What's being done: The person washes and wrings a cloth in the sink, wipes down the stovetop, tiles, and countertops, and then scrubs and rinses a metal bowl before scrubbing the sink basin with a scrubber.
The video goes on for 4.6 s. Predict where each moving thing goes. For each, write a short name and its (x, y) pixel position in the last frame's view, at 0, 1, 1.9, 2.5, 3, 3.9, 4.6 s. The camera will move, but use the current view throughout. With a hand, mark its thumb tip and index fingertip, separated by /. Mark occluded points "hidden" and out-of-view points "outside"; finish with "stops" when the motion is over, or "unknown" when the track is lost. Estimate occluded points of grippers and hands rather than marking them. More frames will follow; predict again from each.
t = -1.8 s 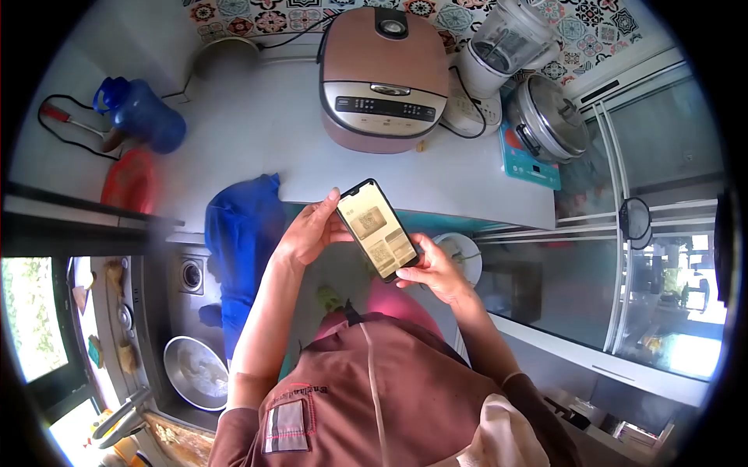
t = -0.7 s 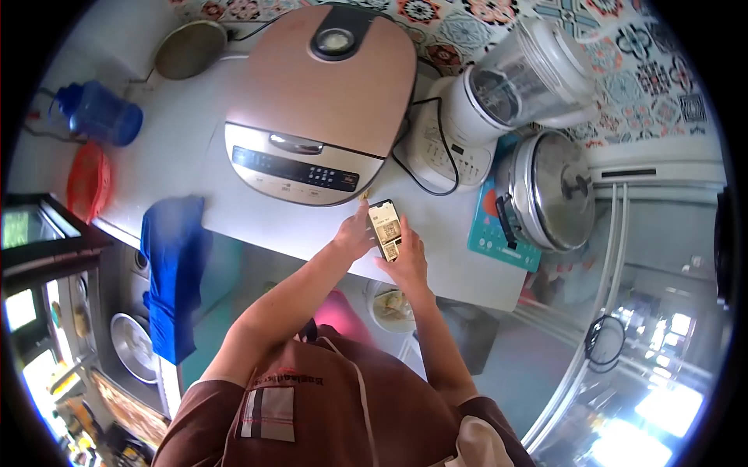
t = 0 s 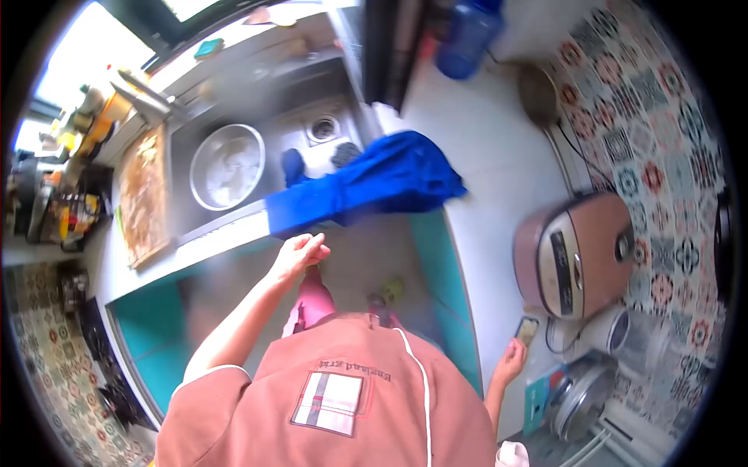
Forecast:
black smartphone: (526, 333) hidden (493, 314) stops
small blue cloth: (293, 167) (237, 132) (220, 160) (222, 166) (212, 161) (225, 163) (218, 159)
left hand: (321, 236)/(321, 251) (196, 186)/(207, 186) (222, 171)/(235, 173) (216, 167)/(222, 174) (210, 168)/(217, 168) (205, 172)/(212, 181) (212, 173)/(218, 178)
right hand: (508, 344)/(514, 338) (246, 140)/(249, 127) (213, 178)/(217, 167) (231, 178)/(237, 175) (208, 162)/(215, 163) (244, 151)/(251, 151) (235, 159)/(232, 157)

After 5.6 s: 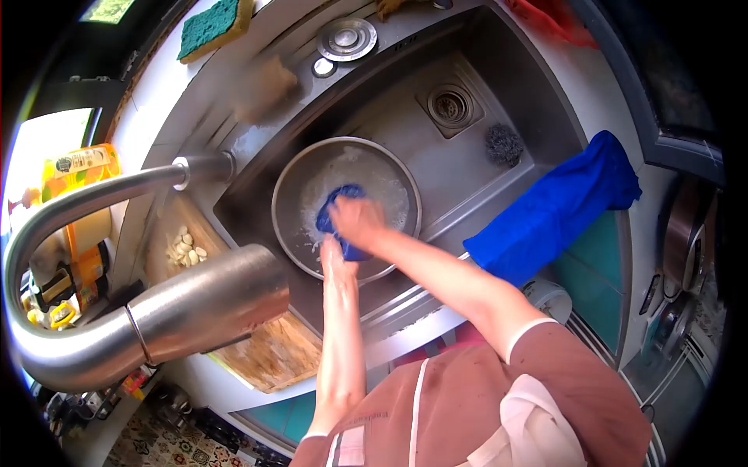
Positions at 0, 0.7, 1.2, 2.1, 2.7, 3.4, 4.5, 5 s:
small blue cloth: (342, 222) (341, 232) (331, 220) (327, 231) (326, 240) (344, 243) (350, 244) (337, 245)
left hand: (332, 229)/(338, 222) (328, 224)/(336, 215) (323, 224)/(335, 217) (332, 225)/(343, 216) (332, 227)/(337, 218) (326, 235)/(334, 225) (334, 238)/(332, 217) (295, 247)/(315, 227)
right hand: (331, 210)/(342, 212) (332, 196)/(338, 194) (319, 238)/(331, 235) (330, 231)/(337, 219) (316, 255)/(322, 250) (330, 208)/(338, 205) (347, 219)/(325, 235) (354, 247)/(315, 270)

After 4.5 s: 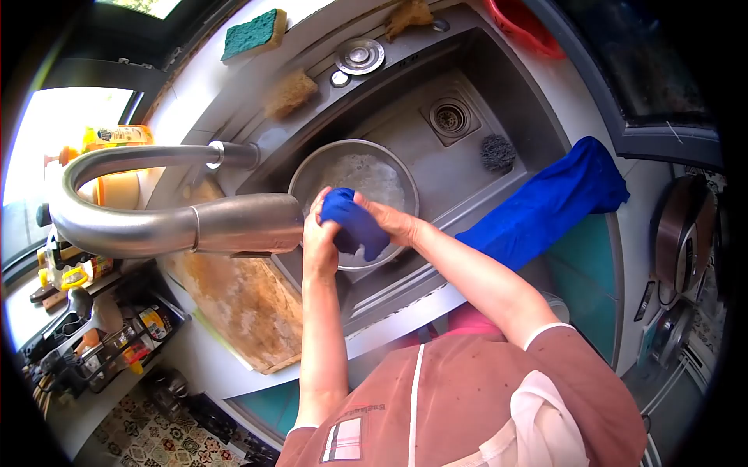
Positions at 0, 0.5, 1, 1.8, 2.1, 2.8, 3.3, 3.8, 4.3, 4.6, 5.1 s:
small blue cloth: (353, 222) (343, 222) (342, 230) (354, 241) (349, 268) (349, 204) (344, 260) (315, 311) (374, 352) outside outside
left hand: (340, 215)/(340, 199) (307, 224)/(325, 209) (324, 198)/(329, 189) (312, 209)/(338, 199) (302, 253)/(315, 249) (349, 201)/(347, 199) (327, 252)/(317, 238) (270, 345)/(274, 324) (346, 402)/(353, 386) outside outside
right hand: (352, 198)/(333, 215) (356, 219)/(323, 237) (342, 238)/(330, 237) (358, 236)/(342, 258) (371, 253)/(324, 276) (339, 239)/(343, 216) (340, 261)/(341, 248) (359, 273)/(341, 273) (441, 298)/(395, 276) (388, 412)/(358, 386) outside

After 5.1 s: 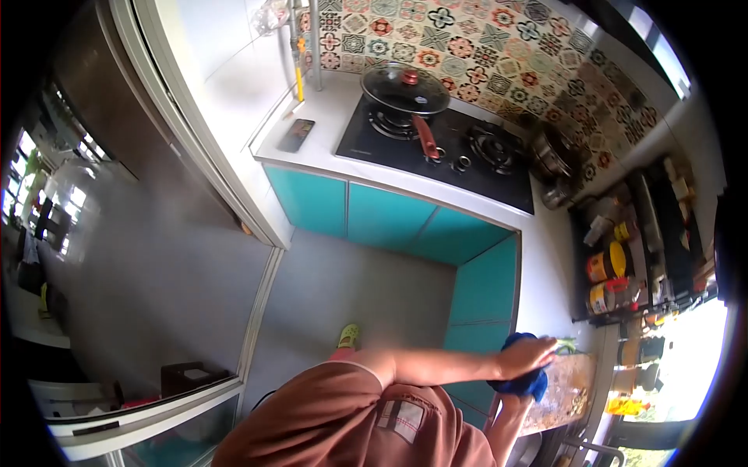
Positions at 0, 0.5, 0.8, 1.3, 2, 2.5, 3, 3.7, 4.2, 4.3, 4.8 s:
small blue cloth: (521, 368) (444, 216) (379, 172) (356, 122) (386, 146) (402, 157) (341, 143) (487, 193) (511, 144) (482, 119) (450, 125)
left hand: (553, 357)/(549, 353) (438, 199)/(446, 200) (374, 158)/(375, 157) (365, 129)/(362, 121) (394, 148)/(395, 142) (404, 162)/(409, 154) (339, 144)/(337, 138) (486, 199)/(486, 190) (506, 134)/(504, 130) (484, 120)/(480, 112) (459, 132)/(454, 120)
right hand: (541, 363)/(531, 348) (442, 232)/(453, 222) (440, 196)/(437, 188) (467, 242)/(466, 242) (447, 241)/(448, 243) (446, 255)/(446, 255) (458, 253)/(458, 254) (509, 279)/(507, 277) (530, 270)/(529, 266) (534, 255)/(533, 250) (532, 221)/(529, 218)

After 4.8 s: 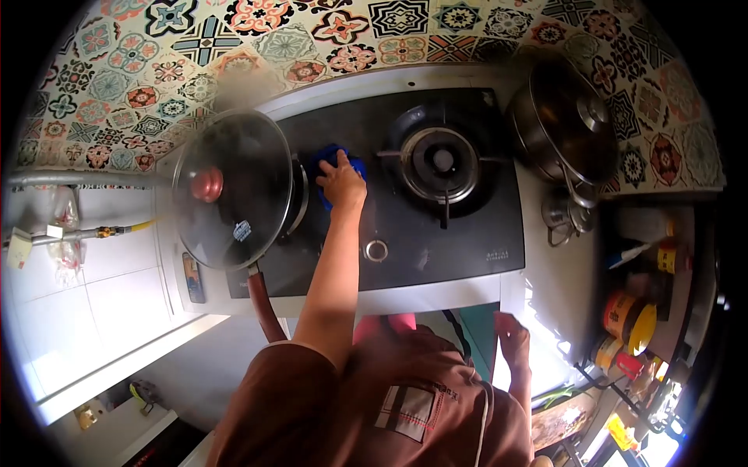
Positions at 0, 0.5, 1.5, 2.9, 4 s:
small blue cloth: (334, 172) (356, 99) (407, 88) (395, 86) (428, 82)
left hand: (356, 175)/(340, 152) (366, 93)/(352, 89) (403, 73)/(391, 71) (413, 86)/(404, 86) (450, 80)/(441, 80)
right hand: (502, 324)/(501, 316) (505, 315)/(505, 310) (522, 298)/(522, 300) (524, 296)/(525, 296) (523, 285)/(525, 287)

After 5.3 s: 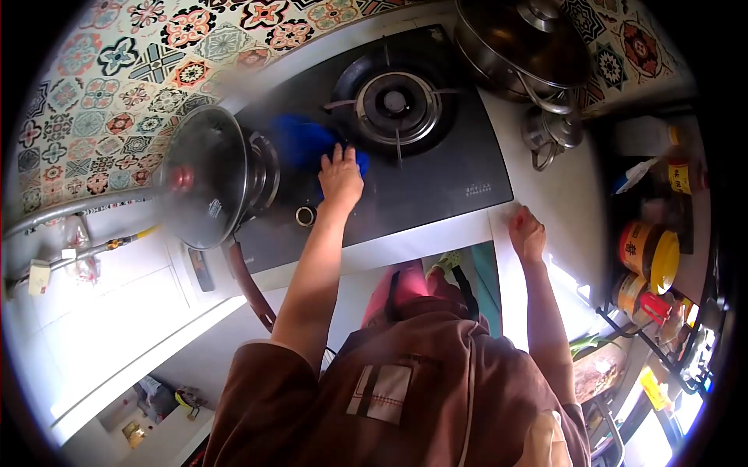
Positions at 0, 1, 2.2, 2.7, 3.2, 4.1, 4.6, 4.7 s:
small blue cloth: (316, 144) (310, 138) (295, 173) (353, 174) (423, 226) (338, 165) (353, 169) (344, 163)
left hand: (353, 168)/(350, 148) (334, 141)/(322, 132) (311, 171)/(296, 155) (381, 183)/(379, 169) (424, 220)/(432, 204) (346, 179)/(354, 158) (346, 178)/(361, 162) (335, 171)/(349, 154)

